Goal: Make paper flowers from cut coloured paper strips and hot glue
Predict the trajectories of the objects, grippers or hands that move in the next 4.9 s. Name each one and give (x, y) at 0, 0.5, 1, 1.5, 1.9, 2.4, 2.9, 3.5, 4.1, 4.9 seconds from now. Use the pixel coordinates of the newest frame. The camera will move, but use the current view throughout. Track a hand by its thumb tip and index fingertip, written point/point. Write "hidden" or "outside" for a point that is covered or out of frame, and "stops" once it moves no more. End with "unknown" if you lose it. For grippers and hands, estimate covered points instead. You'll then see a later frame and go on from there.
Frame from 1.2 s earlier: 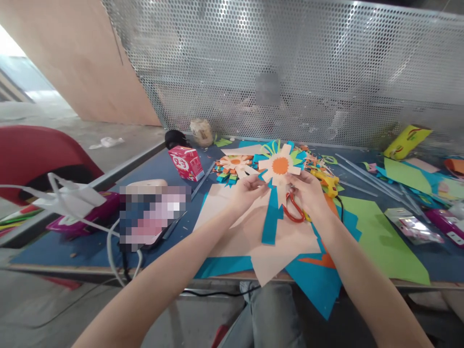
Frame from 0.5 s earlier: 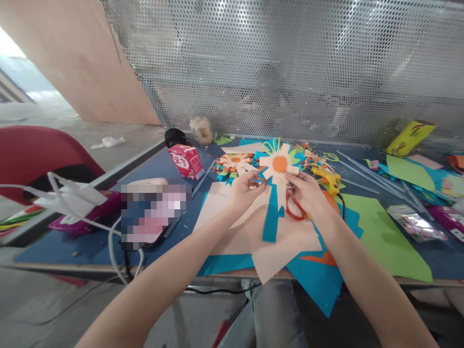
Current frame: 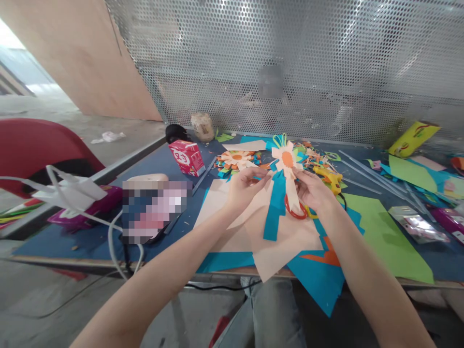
peach, teal and green paper flower with orange centre: (287, 159) (283, 160) (283, 161) (279, 163) (275, 166) (274, 167) (272, 166) (273, 168) (274, 165) (277, 194)
left hand: (269, 178)/(268, 177) (272, 185)/(266, 184) (271, 186)/(270, 186) (274, 181)/(269, 180) (274, 180)/(268, 180) (273, 180)/(268, 177) (274, 181)/(266, 171) (277, 182)/(266, 173) (272, 176)/(266, 172) (269, 197)/(253, 163)
right hand: (290, 169)/(293, 172) (288, 171)/(291, 173) (289, 170)/(292, 171) (286, 171)/(288, 171) (281, 174)/(288, 176) (282, 174)/(291, 179) (277, 177)/(281, 174) (277, 178)/(280, 173) (279, 177)/(280, 176) (290, 184)/(283, 184)

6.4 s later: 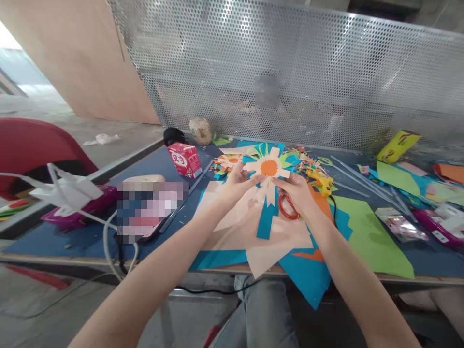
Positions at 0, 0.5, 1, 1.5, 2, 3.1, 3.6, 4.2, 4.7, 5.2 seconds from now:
peach, teal and green paper flower with orange centre: (269, 168) (269, 168) (271, 170) (285, 157) (285, 158) (275, 165) (288, 159) (295, 155) (298, 151) (290, 151)
left hand: (265, 177)/(252, 168) (264, 178)/(248, 172) (262, 175)/(252, 172) (254, 168)/(255, 161) (258, 173)/(254, 164) (267, 184)/(262, 184) (264, 184)/(262, 178) (265, 185)/(262, 179) (265, 187)/(264, 182) (224, 217)/(247, 208)
right hand: (272, 179)/(273, 178) (271, 180)/(273, 180) (272, 179)/(279, 185) (284, 171)/(289, 175) (285, 170)/(288, 175) (276, 175)/(278, 175) (290, 168)/(294, 175) (297, 166)/(296, 167) (299, 165)/(301, 165) (294, 165)/(294, 164)

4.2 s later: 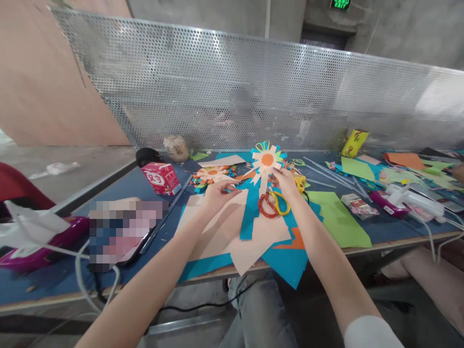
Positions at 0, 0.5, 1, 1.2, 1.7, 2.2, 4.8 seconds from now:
peach, teal and green paper flower with orange centre: (267, 159) (269, 156) (262, 157) (259, 158) (258, 159) (240, 166) (259, 191)
left hand: (242, 190)/(240, 185) (243, 192)/(242, 187) (202, 222)/(222, 211) (179, 235)/(197, 244) (231, 179)/(230, 177) (243, 210)/(250, 202) (253, 204)/(249, 192)
right hand: (270, 169)/(270, 170) (271, 168)/(274, 168) (266, 169)/(267, 167) (265, 171)/(265, 170) (264, 171)/(264, 171) (249, 179)/(251, 180) unknown

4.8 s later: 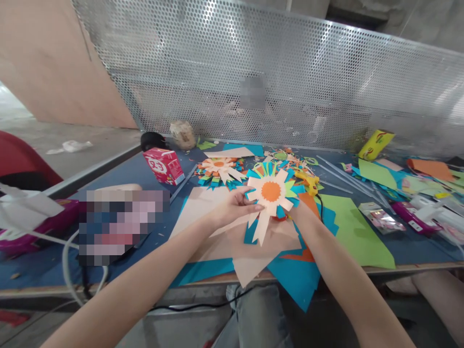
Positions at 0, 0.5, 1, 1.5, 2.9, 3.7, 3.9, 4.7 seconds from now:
peach, teal and green paper flower with orange centre: (270, 191) (263, 182) (262, 183) (257, 175) (296, 145) (320, 143) (315, 144) (250, 185)
wide orange paper strip: (259, 175) (259, 175) (259, 175) (259, 175) (259, 175) (274, 169) (270, 164) (210, 152)
left hand: (263, 207)/(258, 190) (260, 197)/(254, 184) (256, 187)/(253, 192) (252, 182)/(247, 190) (259, 210)/(261, 196) (263, 172)/(270, 161) (259, 166)/(264, 156) (214, 156)/(205, 157)

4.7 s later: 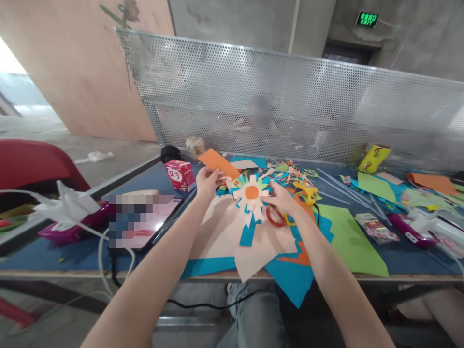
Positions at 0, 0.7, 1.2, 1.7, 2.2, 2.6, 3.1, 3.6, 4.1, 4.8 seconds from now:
peach, teal and green paper flower with orange centre: (252, 192) (241, 207) stops
wide orange paper strip: (220, 164) (254, 185) (230, 168) (227, 165) (226, 159) (230, 158) (233, 161) (254, 188) (257, 203) (264, 198)
scissors with red and yellow handles: (276, 213) (276, 213) (278, 206) (281, 193) (271, 196) (260, 198) (263, 199) (277, 181) (268, 188) (276, 183)
left hand: (222, 167)/(215, 168) (256, 189)/(253, 188) (232, 173)/(232, 170) (225, 169)/(225, 171) (224, 165)/(222, 163) (229, 168)/(224, 158) (228, 168)/(225, 161) (251, 182)/(248, 189) (257, 185)/(254, 187) (253, 183)/(251, 180)
right hand: (260, 197)/(265, 191) (262, 191)/(263, 192) (276, 212)/(280, 205) (281, 198)/(287, 195) unknown

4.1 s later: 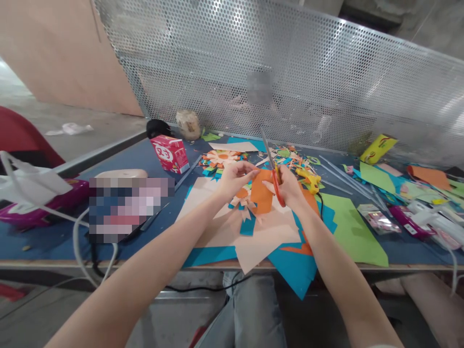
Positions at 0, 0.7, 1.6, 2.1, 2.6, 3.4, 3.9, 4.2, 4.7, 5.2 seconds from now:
wide orange paper strip: (262, 190) (269, 185) (276, 181) (275, 181) (259, 160) (242, 147) (251, 151) stops
scissors with red and yellow handles: (276, 175) (284, 170) (295, 166) (292, 168) (291, 166) (273, 186) stops
left hand: (262, 171)/(257, 172) (256, 168)/(255, 165) (250, 152)/(261, 156) (257, 177)/(261, 175) (252, 159)/(246, 165) (233, 145)/(230, 147) (241, 150)/(243, 151) (247, 155)/(248, 149) stops
right hand: (261, 183)/(274, 176) (268, 174)/(284, 173) (276, 169)/(289, 168) (272, 170)/(290, 171) (274, 168)/(288, 168) (259, 188)/(271, 196) unknown

